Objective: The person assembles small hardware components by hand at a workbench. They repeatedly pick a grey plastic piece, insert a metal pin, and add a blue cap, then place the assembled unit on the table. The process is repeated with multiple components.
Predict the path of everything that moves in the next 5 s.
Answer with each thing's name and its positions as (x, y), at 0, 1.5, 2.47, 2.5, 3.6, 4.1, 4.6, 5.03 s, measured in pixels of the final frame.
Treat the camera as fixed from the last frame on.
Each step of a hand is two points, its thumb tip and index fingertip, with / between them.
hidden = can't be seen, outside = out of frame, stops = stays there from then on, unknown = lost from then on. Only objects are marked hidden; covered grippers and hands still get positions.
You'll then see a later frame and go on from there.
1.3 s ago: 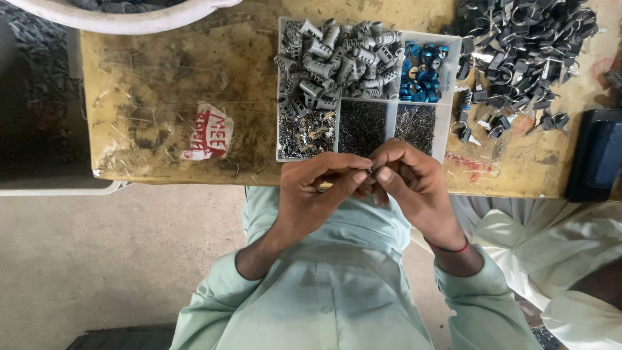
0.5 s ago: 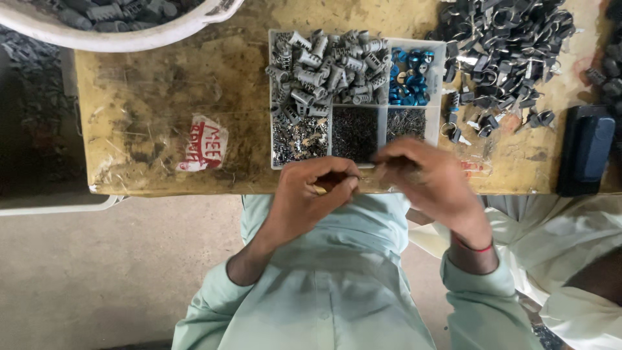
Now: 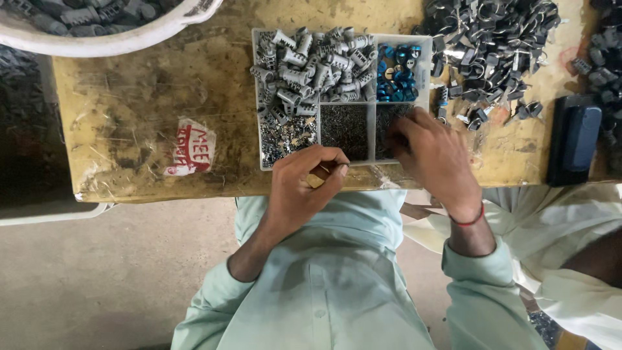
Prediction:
small metal shutter piece: (347, 165) (361, 170) (358, 174) (358, 174) (352, 188) (351, 186) (353, 182) (351, 181)
left hand: (341, 169)/(341, 160) (352, 174)/(355, 167) (350, 177)/(353, 167) (351, 178)/(353, 168) (346, 187)/(348, 186) (350, 188)/(340, 190) (349, 183)/(344, 184) (345, 181)/(340, 186)
right hand: (393, 144)/(397, 135) (367, 175)/(371, 166) (360, 175)/(374, 161) (360, 174)/(379, 158) (363, 186)/(368, 166) (371, 184)/(361, 172) (378, 187)/(358, 173) (367, 186)/(360, 171)

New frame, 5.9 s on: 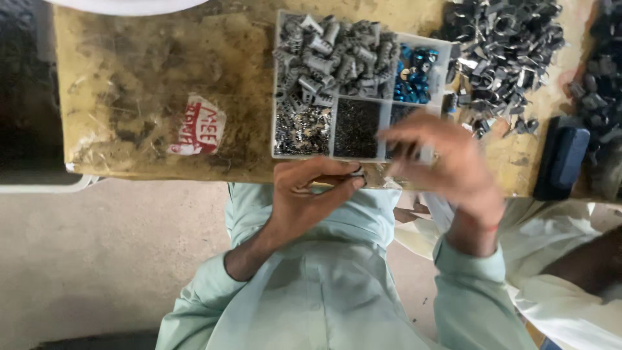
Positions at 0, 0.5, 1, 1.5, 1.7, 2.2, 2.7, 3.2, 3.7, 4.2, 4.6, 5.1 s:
grey lock cylinder: (356, 174) (377, 171) (379, 176) (375, 176) (373, 172) (369, 170) (371, 169) (367, 178) (375, 169) (375, 184) (380, 179) (388, 183)
blue cap: hidden hidden hidden hidden hidden hidden hidden hidden (387, 164) (380, 184) (390, 181) (395, 185)
black keys on a ring with a blue-capped cylinder: (448, 105) (448, 105) (448, 105) (448, 105) (448, 105) (448, 105) (448, 105) (448, 105) (448, 105) (448, 105) (465, 123) (421, 165)
left hand: (354, 181)/(352, 167) (364, 178)/(365, 167) (371, 175)/(367, 172) (364, 171)/(359, 178) (364, 169)/(359, 172) (354, 167)/(353, 170) (370, 179)/(372, 157) (362, 178)/(368, 172) (356, 189)/(373, 177) (372, 195)/(377, 151) (380, 190)/(393, 176) (391, 194)/(392, 174)
right hand: (385, 167)/(379, 138) (382, 186)/(383, 164) (388, 185)/(387, 167) (383, 181)/(378, 165) (381, 180)/(378, 162) (375, 174)/(372, 155) (371, 188)/(380, 165) (422, 77)/(427, 73) (401, 163)/(396, 158) (383, 186)/(384, 167) (464, 142)/(477, 126) (400, 171)/(433, 162)

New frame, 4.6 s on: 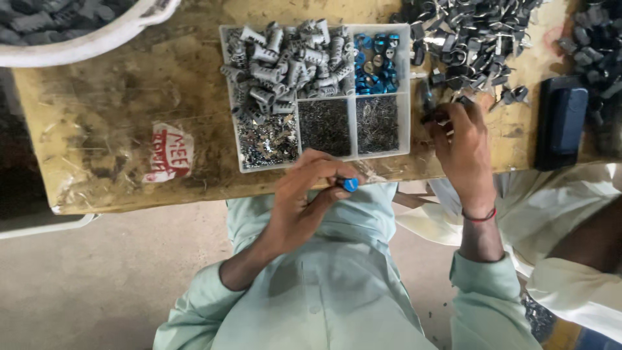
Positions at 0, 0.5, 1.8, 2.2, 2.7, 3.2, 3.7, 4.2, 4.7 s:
grey lock cylinder: (340, 183) (349, 186) (322, 186) (311, 186) hidden hidden hidden hidden hidden
blue cap: (351, 184) (356, 187) (328, 185) (319, 184) hidden hidden hidden hidden hidden
black keys on a ring with a blue-capped cylinder: (429, 109) (376, 163) (341, 171) (329, 172) (402, 90) hidden hidden hidden hidden
left hand: (344, 193)/(351, 178) (355, 196)/(350, 177) (335, 193)/(327, 174) (320, 193)/(315, 174) (317, 211)/(321, 202) (272, 161)/(275, 152) (272, 171)/(271, 153) (268, 152)/(266, 143) (274, 154)/(274, 142)
right hand: (437, 127)/(445, 109) (366, 169)/(395, 157) (351, 187)/(375, 176) (333, 197)/(343, 170) (379, 115)/(399, 59) (339, 148)/(337, 132) (337, 139)/(336, 130) (337, 129)/(337, 119) (336, 131)/(337, 126)

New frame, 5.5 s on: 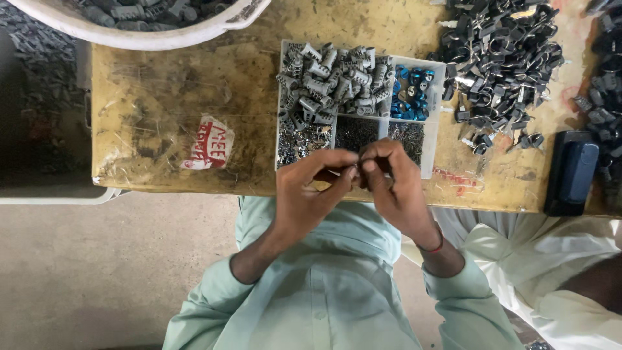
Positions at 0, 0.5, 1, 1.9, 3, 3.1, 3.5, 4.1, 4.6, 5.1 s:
small metal shutter piece: (356, 167) (364, 166) (361, 186) (359, 188) (363, 201) (363, 202) (360, 195) (362, 189) (356, 178) (365, 175)
left hand: (351, 170)/(351, 156) (346, 173)/(360, 160) (359, 196)/(361, 190) (352, 195)/(357, 189) (354, 210)/(356, 205) (355, 207)/(357, 203) (353, 202)/(357, 192) (356, 197)/(355, 187) (354, 179)/(355, 172) (362, 179)/(361, 169)
right hand: (368, 162)/(368, 156) (365, 167)/(368, 162) (368, 182)/(378, 166) (367, 186)/(367, 176) (362, 207)/(374, 189) (363, 205)/(375, 189) (365, 196)/(372, 185) (369, 188)/(370, 180) (400, 166)/(399, 158) (394, 175)/(392, 168)

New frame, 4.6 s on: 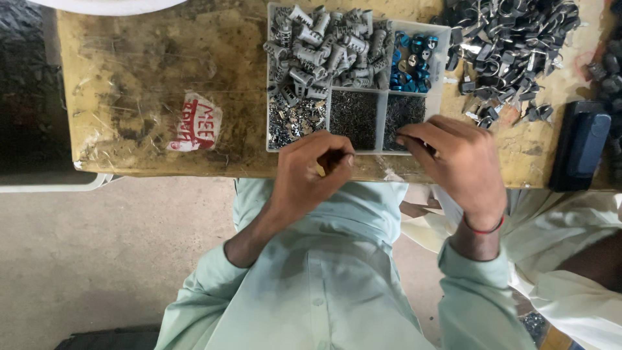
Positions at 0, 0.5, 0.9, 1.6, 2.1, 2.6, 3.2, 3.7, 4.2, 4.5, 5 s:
grey lock cylinder: hidden hidden hidden hidden (359, 45) (361, 151) (367, 163) (357, 159) (352, 163) (350, 156) (355, 153)
small metal shutter piece: (352, 156) (362, 153) (370, 164) (358, 183) (341, 153) (351, 165) (357, 164) (352, 162) hidden hidden hidden
left hand: (349, 158)/(350, 150) (358, 157)/(357, 146) (366, 167)/(368, 159) (353, 186)/(356, 179) (335, 154)/(337, 154) (343, 166)/(347, 161) (351, 167)/(347, 165) (346, 165)/(341, 163) (346, 164)/(343, 159) (351, 166)/(347, 143) (356, 159)/(358, 149)
right hand: (399, 142)/(398, 133) (393, 152)/(391, 144) (381, 178)/(384, 167) (369, 183)/(366, 175) (368, 49)/(374, 29) (368, 154)/(369, 137) (365, 167)/(365, 149) (369, 160)/(358, 144) (366, 175)/(359, 154) (369, 180)/(364, 149) (345, 10)/(334, 11)

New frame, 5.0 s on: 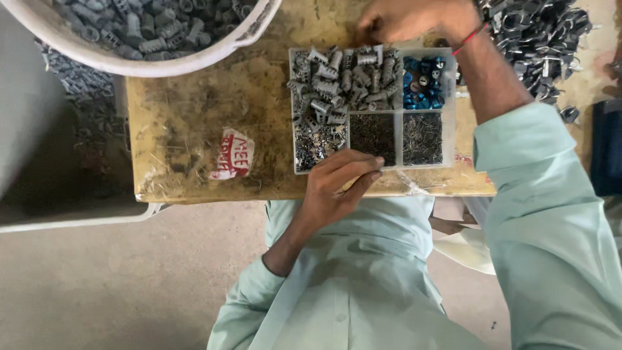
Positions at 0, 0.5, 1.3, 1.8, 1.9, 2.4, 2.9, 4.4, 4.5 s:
grey lock cylinder: (375, 168) (379, 171) (379, 169) (375, 165) (374, 168) (393, 178) (382, 184) (382, 178) (384, 177)
blue cap: hidden hidden hidden (431, 94) (428, 109) (404, 171) (388, 185) (391, 178) (392, 177)
left hand: (376, 174)/(377, 165) (376, 177)/(380, 168) (374, 173)/(379, 166) (372, 171)/(374, 167) (371, 171)/(373, 168) (380, 198)/(394, 180) (369, 205)/(384, 186) (383, 181)/(391, 165) (385, 185)/(394, 166)
right hand: (356, 46)/(346, 48) (396, 34)/(391, 21) (424, 74)/(423, 63) (437, 99)/(438, 79) (431, 123)/(430, 101) (414, 173)/(406, 162) (394, 186)/(395, 167) (421, 187)/(420, 165) (426, 191)/(431, 155)

